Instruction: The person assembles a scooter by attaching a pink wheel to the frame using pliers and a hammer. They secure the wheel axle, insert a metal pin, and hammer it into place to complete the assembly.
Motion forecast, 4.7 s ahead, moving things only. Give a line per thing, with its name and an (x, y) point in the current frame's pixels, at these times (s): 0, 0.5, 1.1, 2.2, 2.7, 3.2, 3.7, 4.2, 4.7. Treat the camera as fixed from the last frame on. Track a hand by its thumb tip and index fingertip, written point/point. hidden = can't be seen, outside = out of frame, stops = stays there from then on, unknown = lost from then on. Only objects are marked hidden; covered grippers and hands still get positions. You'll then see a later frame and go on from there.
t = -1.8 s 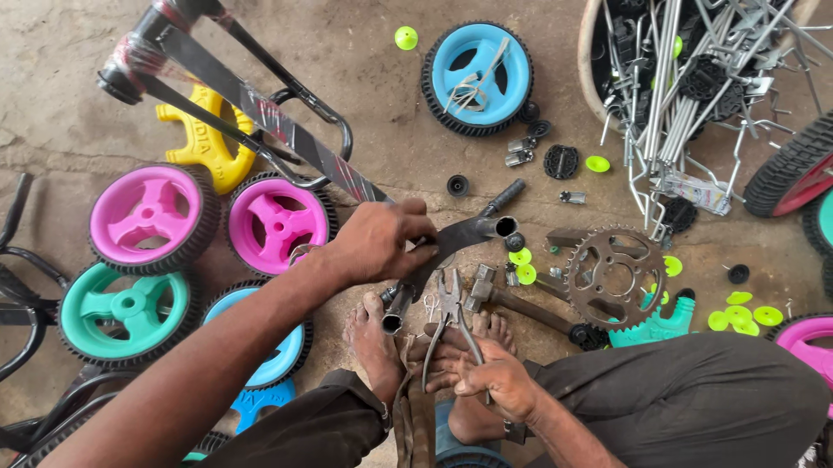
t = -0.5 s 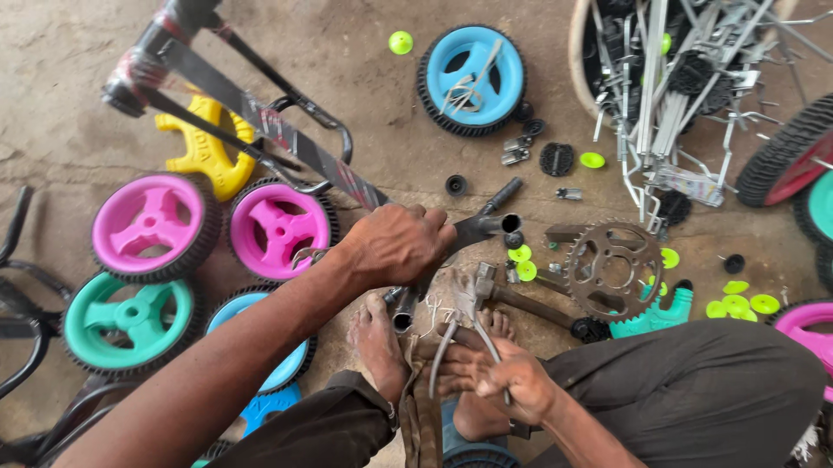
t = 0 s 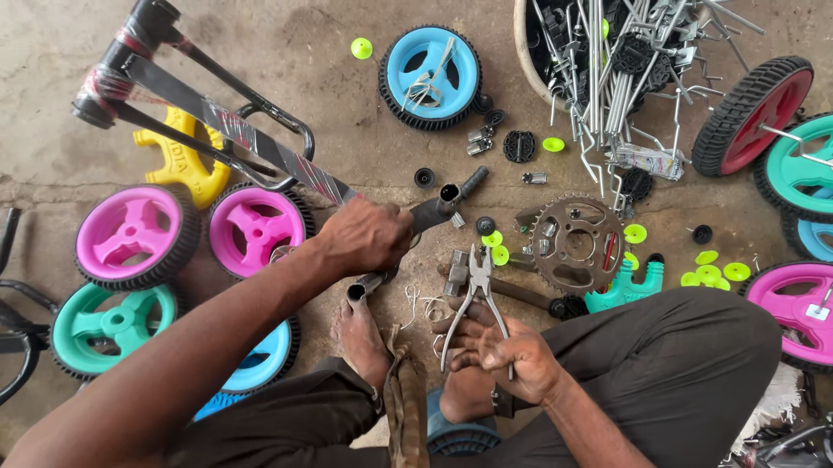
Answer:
black metal tricycle frame with fork: (276, 153) (260, 154) (263, 155) (263, 156) (264, 155) (274, 151) (267, 140) (257, 146) (252, 148)
steel pliers: (479, 292) (414, 277) (416, 272) (410, 299) (426, 311) (458, 277) (434, 292) (415, 271) (409, 275)
left hand: (409, 233)/(392, 230) (387, 230)/(374, 224) (395, 248)/(386, 234) (384, 262)/(379, 233) (397, 253)/(392, 238) (415, 234)/(401, 227) (398, 212)/(389, 208) (395, 248)/(383, 227) (397, 250)/(378, 230)
right hand: (492, 357)/(450, 304) (458, 338)/(399, 302) (447, 294)/(406, 299) (439, 365)/(397, 324) (454, 383)/(408, 333) (480, 344)/(435, 293) (458, 353)/(414, 307) (445, 320)/(400, 299) (431, 299)/(387, 317)

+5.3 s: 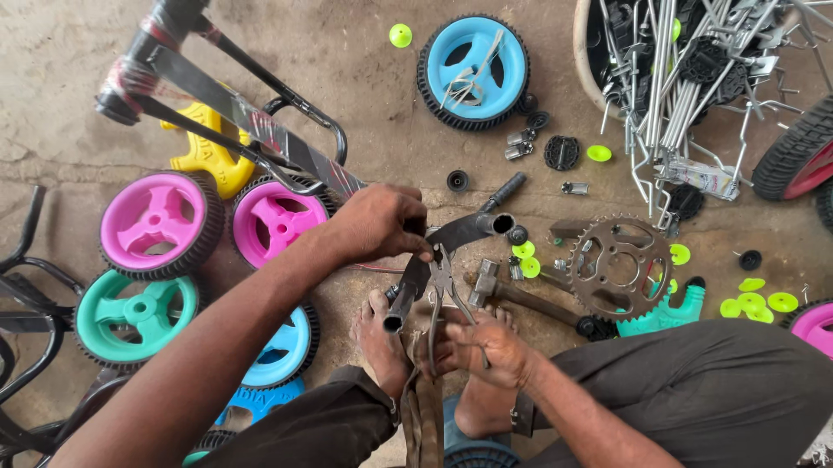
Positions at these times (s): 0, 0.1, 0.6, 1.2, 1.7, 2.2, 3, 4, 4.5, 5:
black metal tricycle frame with fork: (293, 148) (295, 150) (366, 164) (375, 167) stops
steel pliers: (444, 290) (443, 287) (478, 287) (455, 302) stops
large pink wheel with crank axle: (814, 330) (814, 330) (814, 330) (814, 330) (814, 330) (814, 330) (814, 330) (814, 330) outside outside
left hand: (427, 257)/(413, 232) (422, 246)/(415, 226) (415, 179)/(401, 161) (421, 228)/(442, 228) outside (246, 392)/(245, 399) outside outside outside (561, 320)/(512, 311)
right hand: (453, 323)/(422, 314) (460, 335)/(431, 310) (487, 332)/(475, 316) (489, 295)/(491, 270) (441, 404)/(422, 370) (443, 366)/(427, 343) (454, 426)/(435, 406) outside outside outside

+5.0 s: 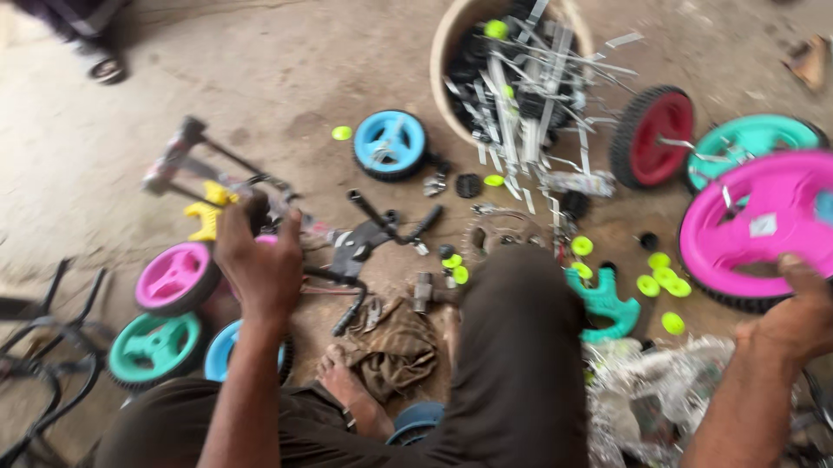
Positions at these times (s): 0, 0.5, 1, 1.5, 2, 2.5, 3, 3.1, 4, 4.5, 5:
black metal tricycle frame with fork: (280, 214) (263, 193) (224, 194) (221, 190) (250, 210) (242, 217) (242, 210) (256, 222) (260, 211) (255, 204) (253, 204)
large pink wheel with crank axle: (768, 227) (327, 184) (269, 257) (264, 253) (268, 208) (332, 183) (384, 153) (418, 173) (356, 222) stops
brown cloth rag: (391, 351) (391, 351) (391, 351) (391, 351) (391, 351) (391, 351) (391, 351) (391, 351) (391, 351) (376, 394) (273, 375)
left hand: (303, 209)/(267, 197) (317, 259)/(304, 259) (280, 296)/(265, 285) (255, 297)/(254, 274) (268, 298)/(258, 272) (267, 286)/(256, 271) (252, 279)/(244, 270) (234, 280)/(246, 272) (232, 248)/(257, 246) (246, 248)/(264, 246) (248, 247)/(267, 250)
right hand: (786, 259)/(800, 248) (343, 244)/(374, 213) (258, 308)/(301, 260) (258, 307)/(300, 258) (280, 264)/(307, 232) (382, 197)/(388, 176) (446, 163)/(447, 152) (454, 174)/(462, 178) (386, 276)/(403, 285) (381, 395)/(384, 391) (365, 330)/(383, 305)

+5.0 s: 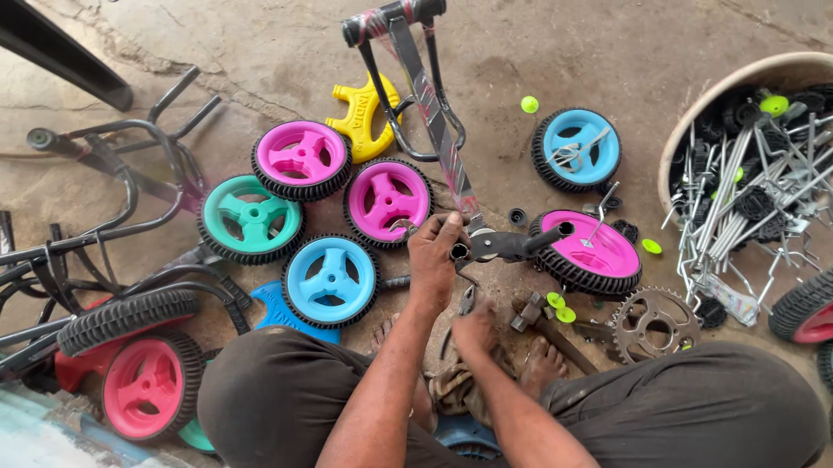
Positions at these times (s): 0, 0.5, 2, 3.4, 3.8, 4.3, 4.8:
steel pliers: (466, 306) (463, 295) (528, 274) (515, 255) (517, 261) (510, 247) (490, 239)
left hand: (454, 214)/(465, 225) (436, 212)/(462, 231) (498, 261)/(489, 253) (503, 265)/(484, 269) (503, 264)/(481, 269) (503, 272)/(493, 268) (514, 268)/(496, 265)
right hand: (458, 317)/(485, 301) (456, 302)/(468, 280) (549, 300)/(550, 227) (549, 262)/(523, 204) (547, 258)/(524, 223) (510, 260)/(480, 255) (559, 213)/(497, 188)

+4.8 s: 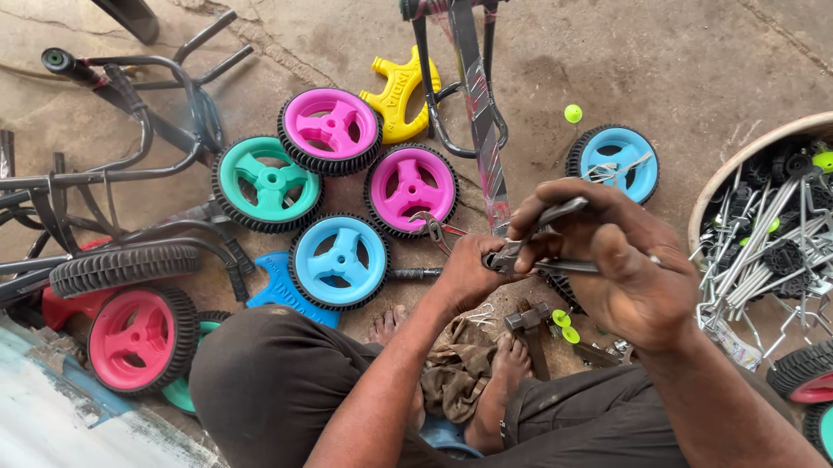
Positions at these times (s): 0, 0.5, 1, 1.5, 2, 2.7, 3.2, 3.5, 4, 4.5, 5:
black metal tricycle frame with fork: (487, 149) (487, 155) (485, 159) (484, 158) (505, 180) (505, 187) (494, 173) (498, 171) (496, 173) (499, 177) (498, 168)
steel pliers: (540, 247) (555, 264) (557, 276) (635, 283) (609, 353) (537, 348) (554, 273) (598, 283) (509, 306) (567, 287) (574, 300)
left hand: (529, 272)/(509, 266) (519, 281)/(502, 272) (514, 284)/(504, 276) (509, 273)/(490, 271) (496, 307)/(491, 288) (505, 319)/(499, 298) (441, 211)/(487, 186) (445, 215)/(488, 184) stops
right hand: (619, 235)/(552, 196) (636, 243)/(564, 240) (653, 265)/(565, 230) (762, 283)/(711, 179) (654, 342)/(601, 332) (536, 379)/(548, 335) (521, 315)/(530, 286) (555, 309)/(567, 283) (495, 345)/(522, 286) (533, 322)/(581, 277) (534, 331)/(585, 287)

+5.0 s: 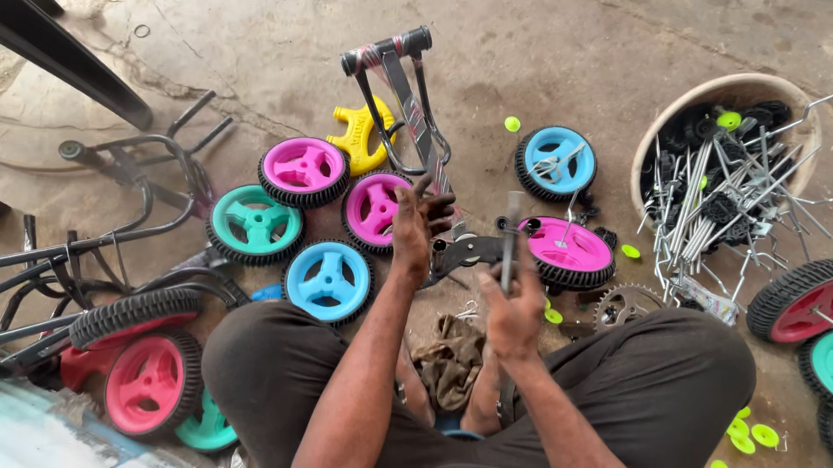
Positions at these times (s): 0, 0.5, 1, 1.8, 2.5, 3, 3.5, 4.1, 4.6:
black metal tricycle frame with fork: (431, 156) (432, 158) (432, 157) (432, 173) (417, 156) (427, 137) (423, 134) (421, 142) (423, 161)
steel pliers: (510, 244) (491, 251) (454, 314) (531, 284) (511, 257) (514, 248) (510, 241) (513, 253) (570, 259)
left hand: (396, 195)/(430, 178) (414, 199)/(443, 194) (426, 215)/(454, 219) (405, 220)/(408, 219) (485, 230)/(501, 254) (495, 229)/(496, 249) (491, 225)/(498, 245) (471, 220)/(484, 228) (520, 260)/(514, 235)
right hand: (483, 278)/(517, 233) (481, 288)/(498, 231) (440, 342)/(452, 288) (505, 331)/(501, 300) (543, 314)/(491, 269) (559, 294)/(486, 262) (553, 292)/(486, 259) (554, 317)/(484, 266) (557, 316)/(549, 264)

